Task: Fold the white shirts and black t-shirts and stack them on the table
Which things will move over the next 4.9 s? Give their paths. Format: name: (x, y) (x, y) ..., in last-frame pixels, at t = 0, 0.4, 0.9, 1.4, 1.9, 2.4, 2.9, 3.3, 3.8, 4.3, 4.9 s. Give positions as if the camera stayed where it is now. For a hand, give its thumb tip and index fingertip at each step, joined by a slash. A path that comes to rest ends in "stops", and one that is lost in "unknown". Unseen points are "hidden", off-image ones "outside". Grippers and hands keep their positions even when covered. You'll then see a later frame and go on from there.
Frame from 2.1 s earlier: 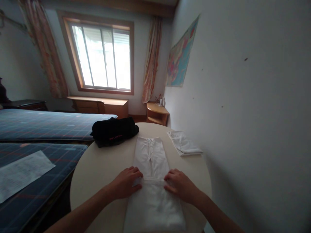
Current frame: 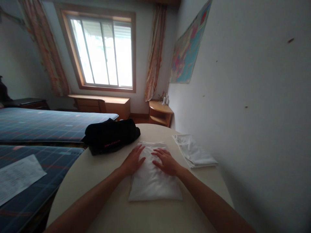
white shirt: (155, 171) (154, 199) (157, 204) (157, 207) (156, 200) (156, 200) (156, 199) (156, 198) (157, 198) (156, 193) (156, 179)
left hand: (144, 158)/(145, 147) (144, 192)/(148, 179) (138, 171)/(141, 163) (140, 169)/(142, 168) (139, 160)/(141, 151) (150, 181)/(150, 166) (147, 180)/(152, 169) (150, 186)/(154, 174) (153, 205)/(156, 183) (141, 159)/(144, 152) (141, 146)/(145, 144)
right hand: (154, 162)/(151, 153) (155, 225)/(149, 192) (169, 172)/(168, 165) (169, 172)/(167, 170) (168, 161)/(166, 154) (161, 175)/(160, 164) outside/(143, 197) outside/(143, 214) (165, 193)/(160, 186) (171, 161)/(171, 159) (171, 148)/(170, 147)

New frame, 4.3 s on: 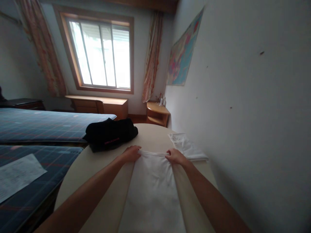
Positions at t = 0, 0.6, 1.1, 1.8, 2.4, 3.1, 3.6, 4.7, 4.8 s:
white shirt: (153, 185) (153, 172) (153, 171) (153, 185) (152, 183) (158, 182) (158, 181) (152, 183) (152, 183)
left hand: (139, 155)/(141, 149) (139, 143)/(142, 141) (137, 150)/(139, 147) (125, 197)/(135, 191) (163, 207)/(164, 183) (157, 170)/(156, 170) (154, 167)/(154, 169) (150, 186)/(148, 169) (148, 180)/(148, 168)
right hand: (167, 156)/(166, 155) (167, 145)/(165, 143) (170, 150)/(171, 149) (177, 197)/(173, 190) (170, 190)/(166, 186) (166, 168)/(167, 163) (168, 165)/(166, 166) (152, 191)/(153, 171) (152, 188)/(152, 171)

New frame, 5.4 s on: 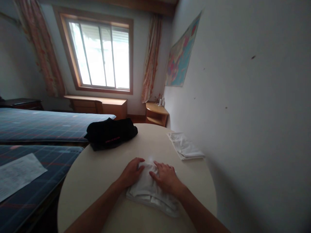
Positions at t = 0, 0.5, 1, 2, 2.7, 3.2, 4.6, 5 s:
white shirt: (152, 186) (164, 184) (179, 142) (187, 143) stops
black t-shirt with pink lettering: (112, 133) (112, 133) (112, 133) (112, 133) (112, 133) (115, 132) (148, 173) (147, 176)
left hand: (142, 166)/(144, 161) (145, 159)/(145, 155) (145, 168)/(145, 159) (145, 168)/(146, 160) (116, 133)/(116, 128) (114, 126)/(114, 123) (155, 161)/(152, 170) (145, 174)/(143, 165)
right hand: (150, 172)/(154, 163) (161, 166)/(160, 164) (177, 132)/(177, 131) (166, 147)/(169, 143) (156, 160)/(159, 152) (156, 159)/(159, 153) (169, 153)/(170, 153) (171, 151)/(171, 149)

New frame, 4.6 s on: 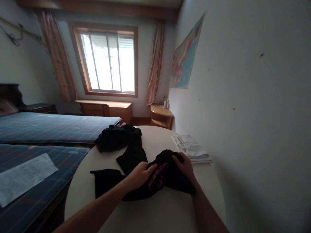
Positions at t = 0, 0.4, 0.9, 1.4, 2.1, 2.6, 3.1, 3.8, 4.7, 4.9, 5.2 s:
black t-shirt with pink lettering: (151, 176) (149, 180) (150, 187) (154, 189) (146, 175) (146, 176) (144, 181) (150, 165) (145, 179) (147, 154) (144, 159)
left hand: (157, 164)/(155, 173) (148, 177)/(146, 168) (137, 166)/(136, 169) (153, 194)/(160, 184) (142, 161)/(142, 153) (141, 168)/(143, 159) (140, 168)/(141, 169) (142, 137)/(138, 133) (135, 157)/(142, 154) (131, 130)/(135, 124) (139, 150)/(139, 141)
right hand: (172, 156)/(174, 156) (174, 154)/(175, 152) (182, 152)/(183, 150) (182, 152)/(183, 150) (183, 155)/(182, 153) (168, 162)/(167, 158) (169, 167)/(169, 172) (178, 131)/(177, 130) (178, 183)/(174, 177) (181, 152)/(178, 144) (167, 164)/(165, 158)

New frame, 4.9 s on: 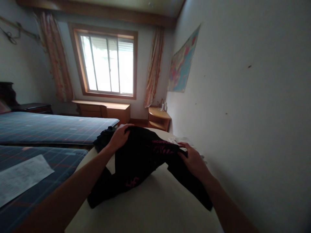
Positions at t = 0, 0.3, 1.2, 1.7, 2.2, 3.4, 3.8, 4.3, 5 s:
black t-shirt with pink lettering: (146, 155) (143, 160) (146, 162) (147, 159) (150, 162) (151, 163) (151, 161) stops
left hand: (131, 132)/(134, 127) (138, 152)/(138, 143) (139, 153)/(138, 158) (124, 149)/(124, 150) (142, 188)/(147, 168) (133, 166)/(139, 167) (143, 175)/(145, 171) (127, 156)/(127, 148) (140, 164)/(141, 162)
right hand: (178, 154)/(175, 146) (164, 165)/(162, 159) (151, 166)/(152, 156) (171, 156)/(171, 154) (166, 163)/(170, 153) (156, 178)/(153, 173) (160, 170)/(156, 168) (176, 158)/(174, 156) (153, 169)/(155, 157)

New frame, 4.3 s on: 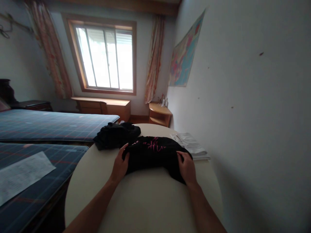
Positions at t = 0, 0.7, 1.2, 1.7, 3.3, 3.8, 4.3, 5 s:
black t-shirt with pink lettering: (154, 155) (155, 156) (155, 157) (155, 156) (149, 156) (149, 156) (150, 158) (151, 179)
left hand: (128, 152)/(128, 144) (142, 160)/(143, 158) (152, 171)/(153, 163) (148, 166)/(152, 161) (102, 148)/(101, 148) (100, 147)/(100, 147) (111, 149)/(113, 150) (130, 175)/(133, 165)
right hand: (179, 154)/(177, 152) (156, 166)/(158, 153) (157, 165)/(160, 166) (155, 167)/(156, 157) (189, 154)/(191, 152) (190, 152)/(190, 154) (198, 152)/(198, 152) (186, 210)/(179, 194)

